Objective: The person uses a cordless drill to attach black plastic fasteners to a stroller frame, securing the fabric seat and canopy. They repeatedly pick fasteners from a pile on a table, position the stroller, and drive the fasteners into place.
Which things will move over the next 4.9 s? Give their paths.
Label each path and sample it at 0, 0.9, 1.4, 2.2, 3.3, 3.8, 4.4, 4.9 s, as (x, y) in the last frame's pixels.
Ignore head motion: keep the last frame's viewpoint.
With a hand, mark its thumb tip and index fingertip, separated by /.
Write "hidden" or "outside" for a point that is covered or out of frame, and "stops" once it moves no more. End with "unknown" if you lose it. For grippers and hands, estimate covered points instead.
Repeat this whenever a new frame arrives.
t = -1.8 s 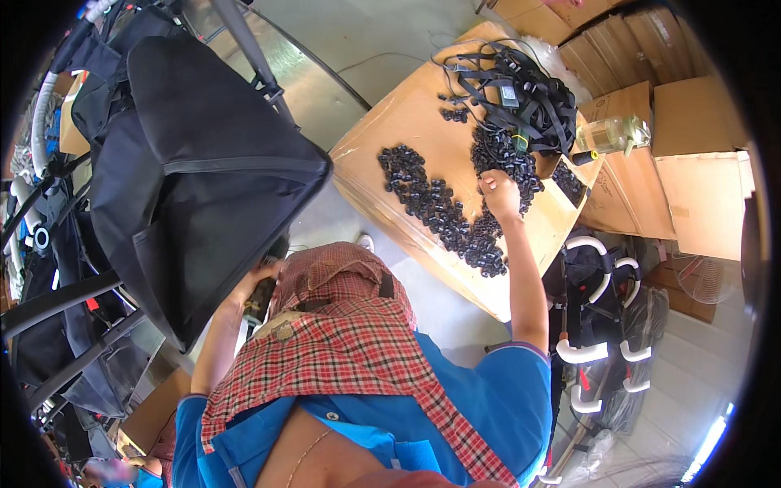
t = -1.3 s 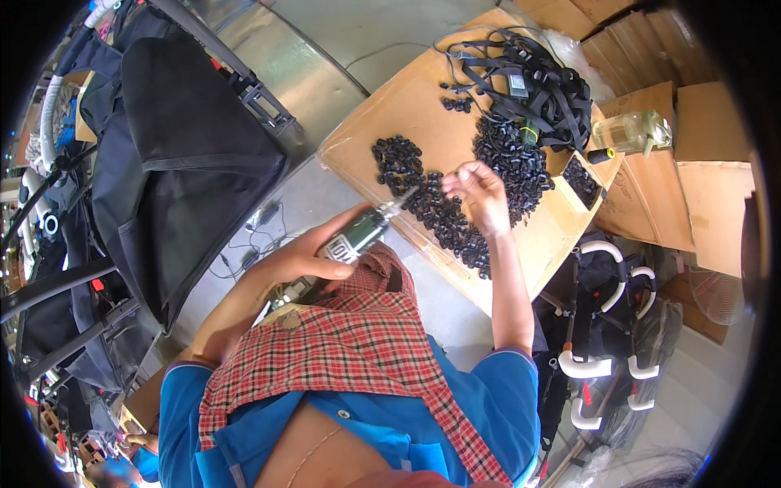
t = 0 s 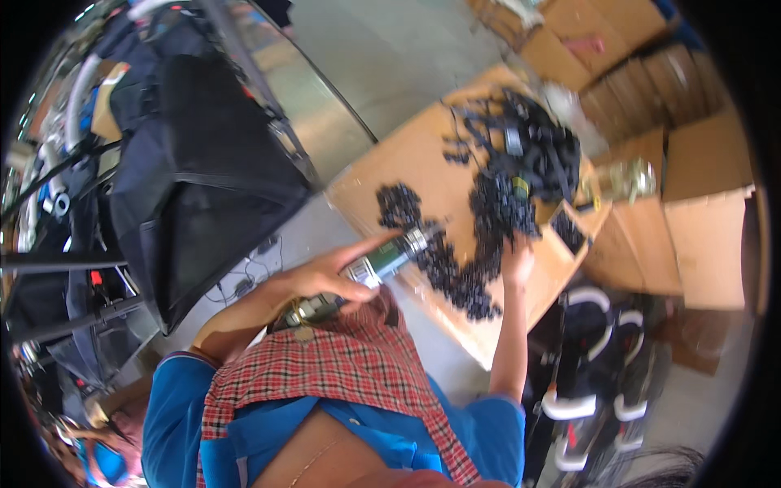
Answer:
black stroller with fabric seat and white handles: (195, 165) (195, 165) (195, 165) (125, 140) (54, 211) (52, 213) (57, 205) (62, 199)
green cordless drill: (369, 271) (222, 302) (112, 324) (82, 325) (83, 326) (63, 306) (48, 290) (47, 300)
small black plastic fastener: hidden (336, 91) (92, 210) (53, 246) (44, 250) (21, 237) hidden hidden
left hand: (372, 299)/(400, 236) (229, 376)/(239, 215) (127, 383)/(108, 266) (91, 372)/(77, 280) (86, 364)/(78, 274) (69, 346)/(57, 257) (47, 329)/(43, 231) (42, 329)/(39, 241)
right hand: (507, 238)/(512, 228) (356, 77)/(321, 80) (89, 190)/(86, 207) (99, 84)/(107, 58) unknown

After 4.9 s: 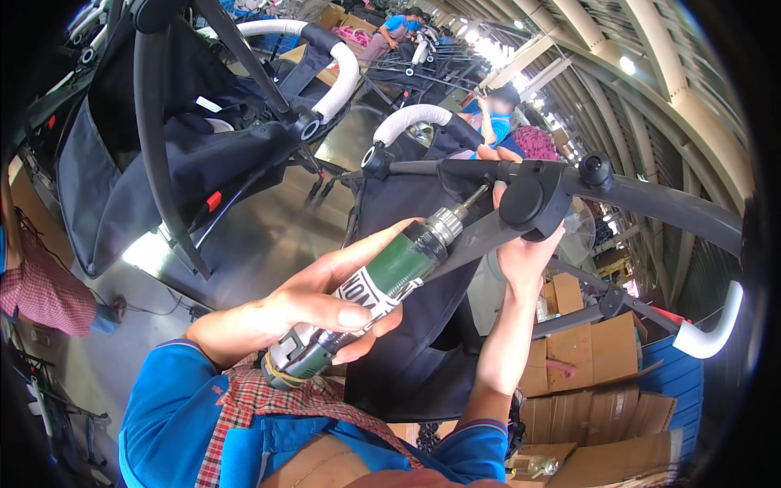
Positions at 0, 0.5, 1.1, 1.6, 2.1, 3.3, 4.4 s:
black stroller with fabric seat and white handles: (451, 262) (453, 261) (448, 265) (408, 312) stops
green cordless drill: (372, 290) (379, 298) (333, 292) (295, 412) (402, 453) (419, 469) (426, 467)
left hand: (367, 322)/(417, 232) (385, 332)/(420, 234) (313, 287)/(359, 244) (322, 394)/(317, 401) (422, 463)/(408, 439) (436, 481)/(425, 455) (440, 480)/(429, 456)
right hand: (496, 187)/(507, 151) (496, 186)/(508, 151) (497, 233)/(508, 197) (466, 430)/(466, 428) (441, 449)/(442, 449) (442, 456)/(441, 452) (453, 457)/(455, 456)

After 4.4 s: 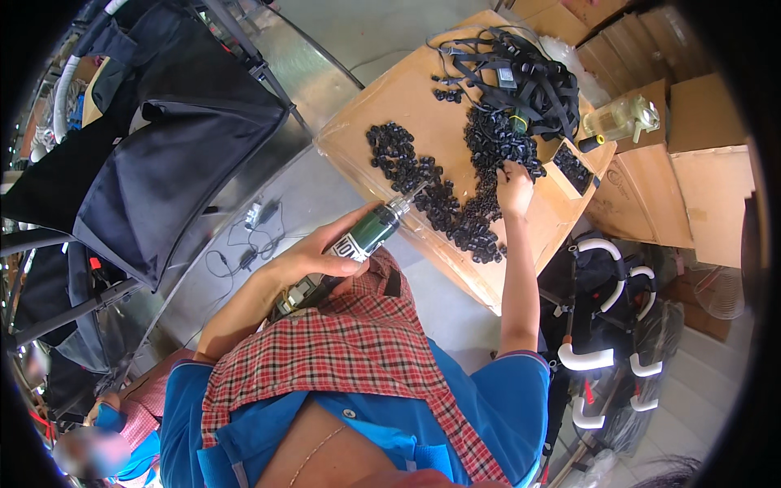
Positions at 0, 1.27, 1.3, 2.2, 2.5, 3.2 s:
black stroller with fabric seat and white handles: (165, 146) (165, 146) (165, 146) (124, 95) (120, 103) (118, 124)
green cordless drill: (351, 249) (67, 319) (65, 322) (56, 252) (54, 255) (156, 279)
small black plastic fastener: (505, 171) (13, 248) (12, 254) (16, 199) (14, 201) hidden
left hand: (357, 270)/(380, 214) (85, 370)/(55, 263) (82, 370)/(51, 267) (54, 274)/(47, 209) (49, 271)/(46, 213) (135, 269)/(147, 248)

